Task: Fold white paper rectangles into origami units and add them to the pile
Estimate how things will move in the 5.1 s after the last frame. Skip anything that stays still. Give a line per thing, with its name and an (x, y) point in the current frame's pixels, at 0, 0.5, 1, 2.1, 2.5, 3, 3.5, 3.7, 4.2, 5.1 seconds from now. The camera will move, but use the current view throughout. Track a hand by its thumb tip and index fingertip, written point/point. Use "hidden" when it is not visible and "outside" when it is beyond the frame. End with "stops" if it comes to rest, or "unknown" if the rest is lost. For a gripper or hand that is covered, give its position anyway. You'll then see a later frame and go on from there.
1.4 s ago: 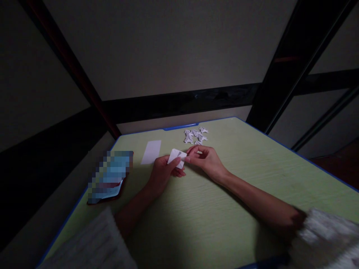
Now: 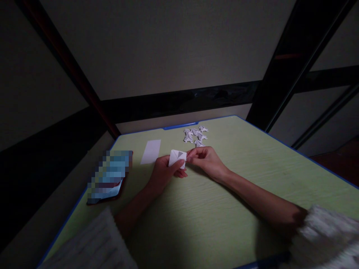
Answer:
folded white origami paper: (178, 159) (178, 158) (180, 158) (182, 162) (182, 164) (182, 166) (181, 163) (181, 165) (180, 166) (183, 172)
right hand: (187, 162)/(189, 162) (188, 162)/(190, 162) (190, 163)/(190, 163) (183, 163)/(191, 163) (183, 165)/(191, 165) (187, 167)/(191, 169) (186, 166)/(190, 166) (184, 169)/(191, 168) (185, 168)/(189, 168) (188, 169)/(188, 169)

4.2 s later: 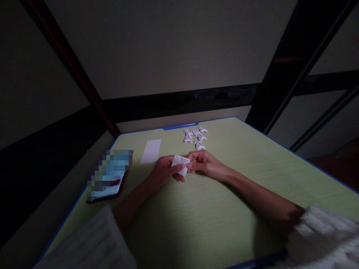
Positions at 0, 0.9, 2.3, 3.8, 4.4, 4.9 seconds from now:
folded white origami paper: (181, 165) (183, 171) stops
left hand: (188, 165)/(186, 168) (187, 165)/(187, 172) (189, 169)/(190, 175) (190, 169)/(189, 177) (189, 170)/(189, 179) (190, 168)/(190, 175)

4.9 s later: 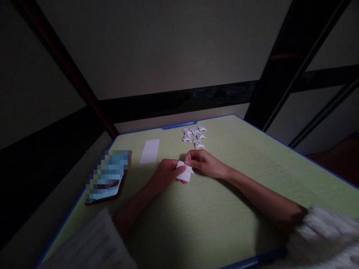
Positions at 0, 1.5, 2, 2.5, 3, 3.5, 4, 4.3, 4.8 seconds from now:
folded white origami paper: (184, 171) (184, 172) (182, 164) (184, 165) (186, 173) (179, 163) (180, 161) (185, 166) (180, 158)
left hand: (189, 167)/(189, 174) (192, 171)/(192, 177) (186, 163)/(188, 167) (192, 173)/(190, 170) (193, 173)/(193, 177) (184, 160)/(184, 167) (183, 159)/(180, 165) (187, 164)/(182, 171) (182, 158)/(182, 161)
right hand: (185, 163)/(188, 166) (182, 166)/(191, 172) (187, 151)/(190, 161) (185, 155)/(189, 161) (184, 163)/(192, 171) (180, 168)/(187, 168) (184, 158)/(189, 161) (183, 160)/(185, 158) (184, 161)/(187, 153)

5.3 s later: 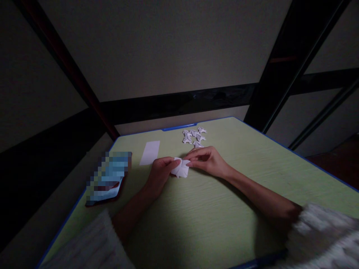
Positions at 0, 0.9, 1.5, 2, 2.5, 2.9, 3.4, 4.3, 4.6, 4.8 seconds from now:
folded white origami paper: (180, 167) (183, 172) (184, 171) (185, 173) (185, 172) (185, 174) stops
left hand: (181, 161)/(179, 170) (185, 166)/(184, 173) (187, 165)/(182, 173) (188, 169)/(186, 174) (187, 169)/(185, 174) (187, 170)/(185, 176) (187, 172)/(185, 176) stops
right hand: (187, 166)/(184, 161) (186, 169)/(188, 168) (184, 166)/(188, 165) (184, 165)/(188, 165) (184, 164)/(187, 165) (186, 168)/(187, 167) stops

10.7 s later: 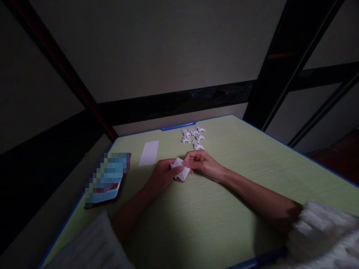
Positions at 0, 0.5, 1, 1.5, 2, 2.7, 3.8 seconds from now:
folded white origami paper: (180, 169) (178, 161) (177, 160) (176, 161) (176, 162) (175, 160) (178, 162)
left hand: (187, 167)/(185, 172) (183, 161)/(184, 163) (184, 163)/(183, 164) (183, 163)/(183, 163) (182, 164)/(182, 162) (182, 161)/(181, 161) (183, 163)/(184, 164)
right hand: (183, 161)/(188, 167) (182, 162)/(188, 156) (181, 163)/(184, 160) (181, 162)/(182, 161) (184, 162)/(183, 163) (181, 164)/(187, 160) (184, 163)/(189, 162)

